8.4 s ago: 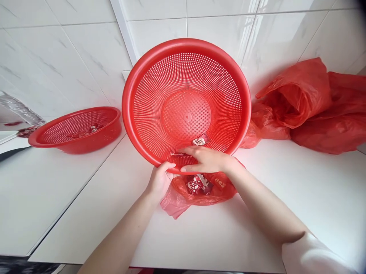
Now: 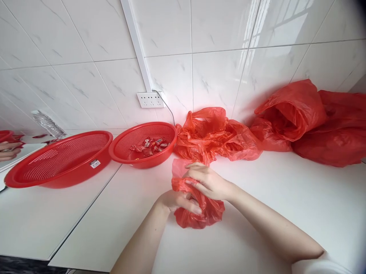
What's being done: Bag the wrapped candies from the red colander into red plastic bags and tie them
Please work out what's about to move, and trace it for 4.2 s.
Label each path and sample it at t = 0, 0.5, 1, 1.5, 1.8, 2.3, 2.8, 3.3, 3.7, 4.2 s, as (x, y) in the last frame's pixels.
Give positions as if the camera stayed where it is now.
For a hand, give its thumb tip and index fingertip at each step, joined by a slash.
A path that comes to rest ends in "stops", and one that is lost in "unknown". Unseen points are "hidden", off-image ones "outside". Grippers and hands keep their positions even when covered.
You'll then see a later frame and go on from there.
red plastic bag: (198, 205) (198, 209) (193, 203) (193, 184) (200, 194) (199, 190) (200, 191) (202, 184) (195, 185) (222, 192)
left hand: (199, 209)/(195, 198) (198, 180)/(203, 207) (192, 176)/(202, 199) (185, 166)/(190, 166) (191, 171)/(196, 172) (190, 168)/(195, 168) (192, 167)/(191, 161) (189, 167)/(195, 167) (180, 162)/(188, 164) (191, 166)/(196, 172)
right hand: (189, 185)/(185, 194) (201, 205)/(195, 188) (208, 183)/(214, 188) (206, 185)/(212, 194) (205, 178)/(193, 161) (199, 178)/(189, 167) (196, 182)/(194, 178) (208, 163)/(207, 168) (232, 173)/(242, 179) (215, 191)/(213, 179)

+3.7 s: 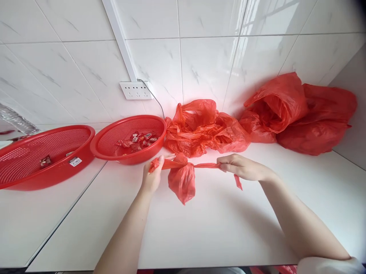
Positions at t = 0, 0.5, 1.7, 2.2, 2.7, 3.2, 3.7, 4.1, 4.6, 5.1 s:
red plastic bag: (182, 180) (206, 184) (319, 173) stops
red plastic bag: (193, 141) (193, 141) (193, 141) (190, 138) (178, 158) (189, 166) (199, 155) (198, 167) (194, 166) (193, 176)
left hand: (168, 156)/(176, 158) (180, 160)/(186, 166) (184, 166)/(185, 171) (183, 165)/(185, 168) (124, 155)/(120, 148) (191, 165)/(198, 164) (185, 175)/(178, 173) (190, 176)/(191, 176) (189, 174)/(183, 171) (178, 185)/(178, 178)
right hand: (219, 166)/(229, 171) (203, 184)/(202, 172) (205, 130)/(200, 127) (206, 124)/(203, 125) (205, 146)/(209, 152) (205, 151)/(205, 156) (242, 129)/(239, 129) (200, 192)/(192, 196) unknown

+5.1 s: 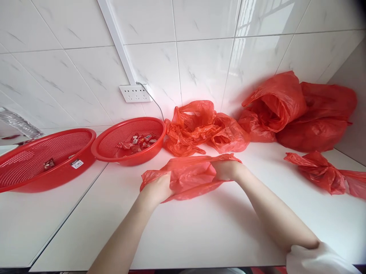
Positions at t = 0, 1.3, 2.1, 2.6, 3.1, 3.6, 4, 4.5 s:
smaller red colander: (129, 141) (129, 141) (140, 126) (173, 125) (179, 124) (170, 123) (180, 122) (178, 124)
red plastic bag: (192, 177) (180, 188) (179, 184) stops
bunch of red wrapped candies: (137, 143) (137, 143) (145, 132) (177, 145) (182, 147) (177, 143) (183, 147) (180, 150)
left hand: (177, 186)/(177, 179) (155, 149)/(164, 156) (148, 157)/(148, 152) (164, 162)/(168, 160) (169, 164)/(171, 161) stops
right hand: (214, 177)/(208, 171) (185, 199)/(173, 194) (188, 154)/(179, 146) (190, 153)/(186, 146) (185, 159)/(183, 151) (182, 169)/(180, 171) (188, 158)/(190, 141) (189, 148)/(188, 143)

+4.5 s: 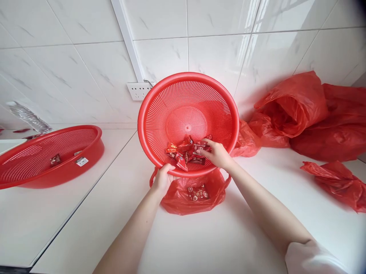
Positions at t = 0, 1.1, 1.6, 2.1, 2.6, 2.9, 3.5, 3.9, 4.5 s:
smaller red colander: (188, 125) (191, 124) (184, 124) (168, 119) (184, 121) (179, 120) (167, 120) (195, 122) (192, 123)
bunch of red wrapped candies: (188, 153) (193, 152) (189, 151) (181, 145) (189, 149) (186, 148) (179, 145) (198, 150) (200, 152)
left hand: (175, 166)/(176, 166) (182, 169)/(182, 169) (177, 165)/(178, 161) (170, 162)/(172, 159) (175, 165)/(176, 164) (173, 164)/(173, 163) (168, 162)/(171, 158) (186, 172)/(190, 164) (180, 167)/(182, 163)
right hand: (197, 151)/(196, 145) (185, 177)/(180, 155) (195, 158)/(189, 152) (192, 161)/(187, 158) (191, 167)/(186, 160) (192, 171)/(183, 165) (192, 176)/(189, 176) (185, 170)/(180, 153) (188, 168)/(184, 159)

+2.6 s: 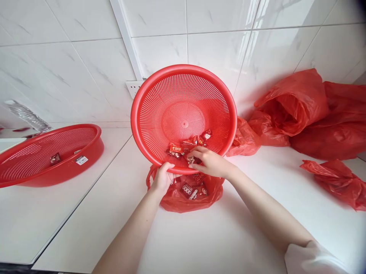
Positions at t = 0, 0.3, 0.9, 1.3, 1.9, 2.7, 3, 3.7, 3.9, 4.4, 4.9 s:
smaller red colander: (184, 119) (178, 118) (166, 118) (194, 120) (191, 121) (173, 116) (195, 117) (188, 114) (176, 115) (169, 114) (185, 117)
bunch of red wrapped candies: (189, 148) (185, 147) (178, 143) (197, 149) (199, 150) (188, 142) (198, 146) (195, 151) (187, 170) (185, 182) (185, 186)
left hand: (174, 164)/(175, 162) (172, 163)/(172, 162) (167, 160)/(170, 156) (186, 170)/(189, 163) (180, 166)/(181, 162) (167, 161)/(167, 162) (176, 167)/(175, 169) (173, 164)/(173, 165) (168, 162)/(171, 161) (165, 160)/(168, 159) (164, 158)/(163, 153)
right hand: (191, 166)/(185, 158) (192, 170)/(183, 164) (191, 174)/(188, 175) (185, 168)/(180, 151) (187, 166)/(183, 158) (197, 147)/(192, 144) (193, 156)/(195, 139) (197, 154)/(194, 138) (193, 176)/(181, 162) (187, 165)/(181, 157) (184, 171)/(179, 166)

